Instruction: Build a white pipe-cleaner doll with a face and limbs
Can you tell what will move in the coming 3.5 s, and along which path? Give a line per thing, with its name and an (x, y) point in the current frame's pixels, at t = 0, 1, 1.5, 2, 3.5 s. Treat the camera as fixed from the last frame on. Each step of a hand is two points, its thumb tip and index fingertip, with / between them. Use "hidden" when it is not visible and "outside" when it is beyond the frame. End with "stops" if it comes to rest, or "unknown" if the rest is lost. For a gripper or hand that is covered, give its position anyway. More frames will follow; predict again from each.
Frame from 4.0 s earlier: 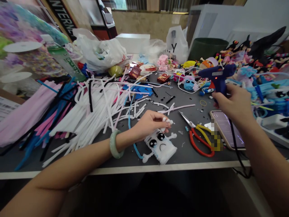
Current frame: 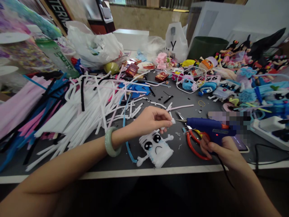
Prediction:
blue hot glue gun: (212, 129) (211, 130) (211, 131) (211, 118) (197, 102)
small white pipe-cleaner limb: (173, 121) (172, 121) (172, 121) (164, 107) (158, 118)
left hand: (173, 125)/(171, 125) (173, 125)/(171, 125) (173, 125)/(170, 125) (164, 111)/(162, 111) (158, 120)/(157, 119)
right hand: (206, 142)/(204, 146) (205, 143)/(204, 144) (205, 145)/(201, 143) (205, 126)/(207, 129) (193, 110)/(198, 115)

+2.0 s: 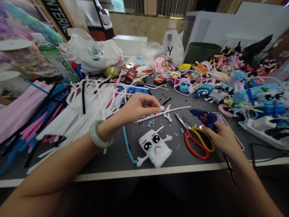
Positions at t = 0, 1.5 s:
blue hot glue gun: (206, 118) (194, 103)
small white pipe-cleaner limb: (162, 108) (156, 119)
left hand: (162, 112)/(160, 112) (157, 121)/(156, 121)
right hand: (201, 126)/(204, 129) (190, 111)/(195, 116)

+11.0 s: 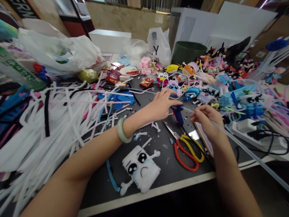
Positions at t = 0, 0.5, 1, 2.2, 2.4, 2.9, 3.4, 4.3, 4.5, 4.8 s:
blue hot glue gun: (177, 111) (177, 110) (177, 111) (180, 106) (191, 98) (215, 111) (214, 117) (194, 117) (195, 118) (193, 120)
small white pipe-cleaner limb: (156, 127) (156, 127) (156, 127) (156, 127) (156, 127) (156, 127) (155, 129) (170, 134) (173, 137) (171, 135)
long translucent glue stick: (239, 143) (235, 139) (233, 132) (240, 154) (251, 137) (276, 137) (276, 148) (254, 174) (242, 163) (241, 165)
left hand: (167, 107)/(181, 104) (165, 108)/(182, 104) (165, 109)/(181, 104) (162, 99)/(180, 90) (154, 87)/(166, 82) (152, 125)/(158, 121) (155, 126)/(155, 128) (160, 131)/(162, 133) (164, 133)/(168, 132) (164, 129)/(167, 130)
right hand: (193, 110)/(195, 113) (186, 109)/(187, 112) (183, 109)/(187, 110) (177, 111)/(180, 112) (185, 106)/(186, 105) (205, 118)/(206, 117) (205, 125)/(205, 122) (182, 124)/(184, 121) (180, 124)/(183, 119) (179, 125)/(180, 121)

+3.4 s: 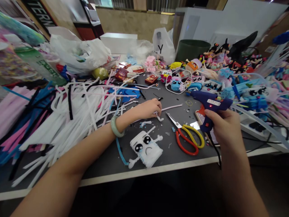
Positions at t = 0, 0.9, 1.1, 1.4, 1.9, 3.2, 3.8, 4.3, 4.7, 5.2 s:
blue hot glue gun: (211, 104) (193, 104) (195, 105) (193, 107) (187, 107) stops
small white pipe-cleaner limb: (158, 116) (171, 116) (173, 118) (172, 116) (173, 118) (165, 106) (164, 108) (162, 109) (159, 110) (158, 108)
long translucent glue stick: (264, 125) (244, 148) (235, 141) (233, 142) (225, 133) (227, 137) stops
left hand: (158, 116)/(159, 118) (163, 118)/(165, 120) (166, 120)/(170, 119) (166, 115)/(169, 117) (169, 119)/(172, 121) (167, 106)/(169, 106) (167, 106)/(165, 108) (167, 104)/(164, 107) (161, 98)/(158, 101) (163, 115)/(164, 110)
right hand: (203, 111)/(204, 109) (183, 111)/(184, 109) (181, 111)/(183, 107) (179, 112)/(181, 110) (174, 115)/(178, 111) stops

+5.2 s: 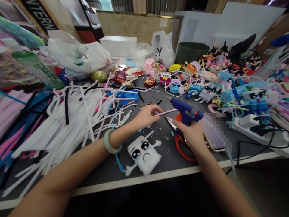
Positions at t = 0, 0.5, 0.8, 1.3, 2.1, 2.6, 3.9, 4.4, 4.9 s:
blue hot glue gun: (186, 112) (185, 112) (185, 112) (184, 112) (193, 111) (190, 115) (186, 118) (185, 118) (183, 119)
small white pipe-cleaner limb: (156, 113) (170, 121) (170, 121) (170, 122) (162, 121) (165, 128) (164, 131) stops
long translucent glue stick: (227, 145) (226, 145) (226, 145) (226, 145) (227, 142) (227, 143) (230, 141) stops
left hand: (161, 119)/(162, 114) (172, 126)/(172, 122) (174, 125)/(172, 122) (174, 122)/(171, 121) (169, 115)/(164, 115) (174, 125)/(170, 124) (173, 130)/(170, 132) (173, 133)/(172, 132) (172, 133)/(171, 133)
right hand: (173, 120)/(177, 116) (172, 120)/(175, 117) (172, 120)/(175, 117) (172, 120)/(175, 117) (180, 115)/(182, 115) (173, 124)/(177, 118) (171, 127)/(174, 124) stops

